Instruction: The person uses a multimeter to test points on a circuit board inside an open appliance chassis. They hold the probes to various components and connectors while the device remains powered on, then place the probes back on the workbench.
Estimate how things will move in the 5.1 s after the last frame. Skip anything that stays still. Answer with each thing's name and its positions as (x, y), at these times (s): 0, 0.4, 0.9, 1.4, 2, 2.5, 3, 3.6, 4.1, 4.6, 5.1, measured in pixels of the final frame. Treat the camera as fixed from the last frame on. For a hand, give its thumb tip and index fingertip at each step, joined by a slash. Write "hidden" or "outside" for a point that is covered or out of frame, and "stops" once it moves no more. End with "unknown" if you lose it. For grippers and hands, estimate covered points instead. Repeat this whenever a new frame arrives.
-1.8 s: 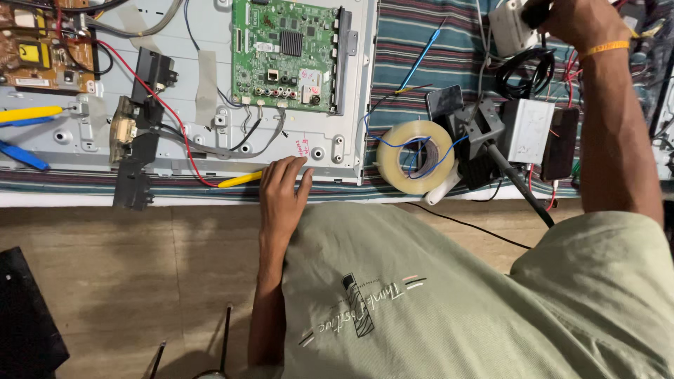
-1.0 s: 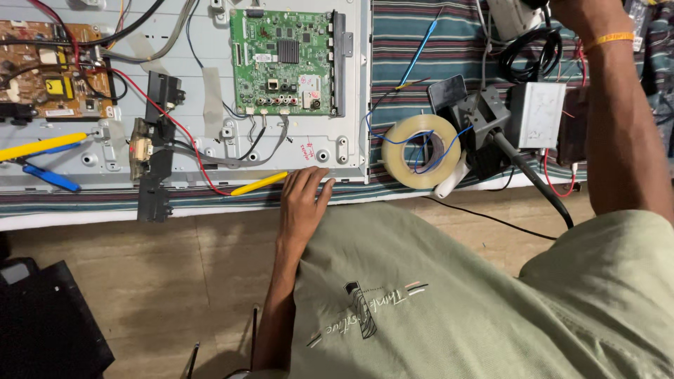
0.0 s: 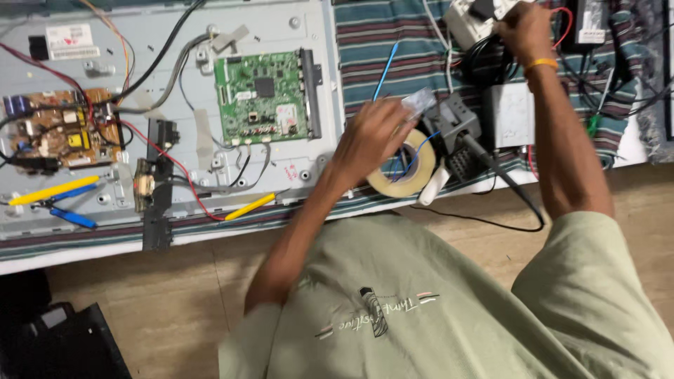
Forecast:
yellow test probe with red lead: (250, 207) (250, 207) (250, 207) (250, 207) (250, 207) (256, 202) (279, 145) (271, 141) (276, 137) (267, 131) (270, 127)
black plastic bracket with small button board: (157, 184) (157, 184) (157, 184) (157, 184) (157, 184) (157, 184) (167, 174) (173, 175) (178, 176) (180, 165) (189, 163)
left hand: (414, 122)/(413, 108) (499, 10)/(507, 1) (494, 3)/outside (445, 39)/(440, 5) (262, 242)/(256, 230) (187, 233)/(175, 224) (174, 194)/(145, 186) (172, 194)/(155, 188) (176, 194)/(160, 185) (183, 192)/(166, 183) (190, 186)/(172, 179)

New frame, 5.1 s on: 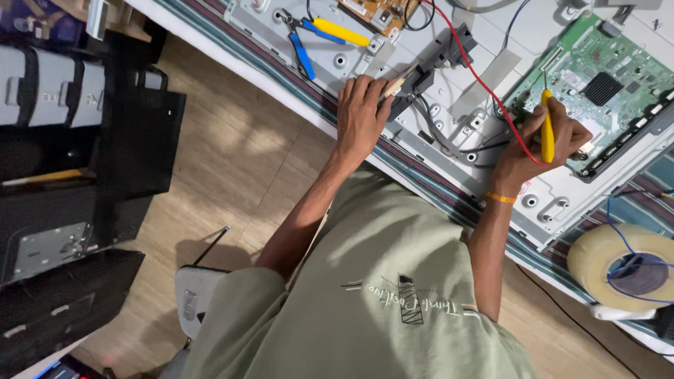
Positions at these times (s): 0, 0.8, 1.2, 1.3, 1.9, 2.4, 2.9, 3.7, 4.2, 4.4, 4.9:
left hand: (392, 100)/(386, 80) (397, 95)/(393, 78) (400, 93)/(393, 75) (400, 93)/(393, 75) (398, 94)/(393, 77) (398, 95)/(392, 75) (398, 94)/(392, 76) (398, 93)/(394, 75) (399, 93)/(394, 75) stops

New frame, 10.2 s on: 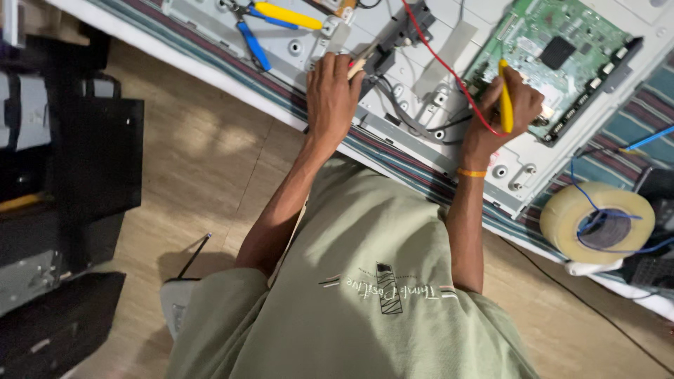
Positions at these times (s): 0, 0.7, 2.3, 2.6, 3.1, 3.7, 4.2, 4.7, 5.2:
yellow test probe with red lead: (505, 97) (404, 119) (384, 156) stops
black plastic bracket with small button board: (381, 55) (372, 64) (366, 73) stops
left hand: (362, 75)/(350, 63) (387, 98)/(386, 73) (396, 132)/(396, 121) (394, 132)/(395, 123) (389, 134)/(390, 125) (390, 136)/(390, 127) (389, 138)/(390, 129) (388, 139)/(389, 130) (409, 146)/(413, 130)
right hand: (498, 79)/(504, 72) (419, 126)/(418, 96) (588, 7)/(560, 22) (566, 22)/(549, 22) (489, 69)/(502, 58) (523, 54)/(576, 25) (532, 51)/(580, 31) (537, 58)/(567, 41) (524, 63)/(550, 44)

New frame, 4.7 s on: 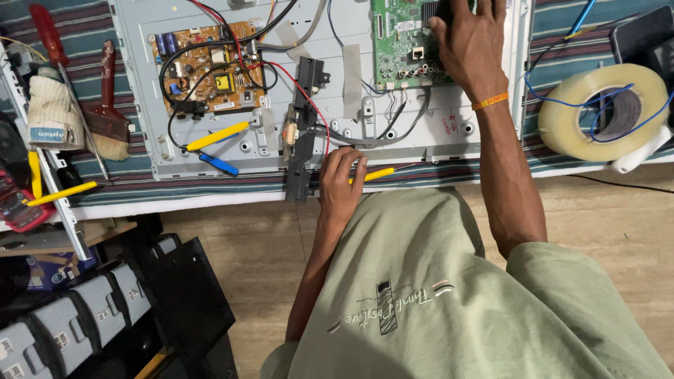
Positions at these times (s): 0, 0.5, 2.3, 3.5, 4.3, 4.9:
left hand: (363, 161)/(359, 154) (373, 159)/(368, 145) outside (399, 126)/(405, 111) (424, 152)/(414, 86) (498, 270)/(485, 211)
right hand: (436, 22)/outside (429, 32)/(435, 7) unknown

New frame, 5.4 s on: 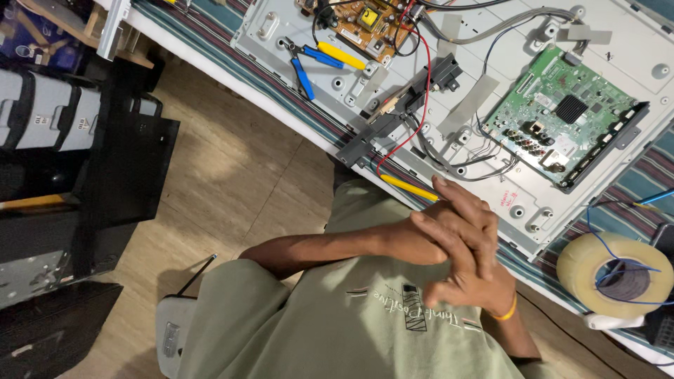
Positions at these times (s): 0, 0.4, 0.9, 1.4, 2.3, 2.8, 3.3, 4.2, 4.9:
yellow test probe with red lead: (410, 188) (410, 188) (410, 188) (410, 188) (410, 188) (404, 186) (402, 185) (454, 162) (455, 136)
left hand: (468, 264)/(484, 264) (481, 253)/(511, 229) (465, 221)/(438, 196) (490, 251)/(497, 220) (475, 224)/(459, 212) (378, 151)/(375, 152) (332, 154)/(330, 155) (244, 72)/(244, 74) (239, 38)/(237, 39)
right hand: (418, 300)/(420, 218) (420, 274)/(460, 210) (528, 263)/(502, 183) (516, 206)/(466, 200) (527, 171)/(491, 182) (415, 190)/(420, 186) (402, 195)/(403, 181) (452, 172)/(456, 170) (482, 150)/(480, 153)

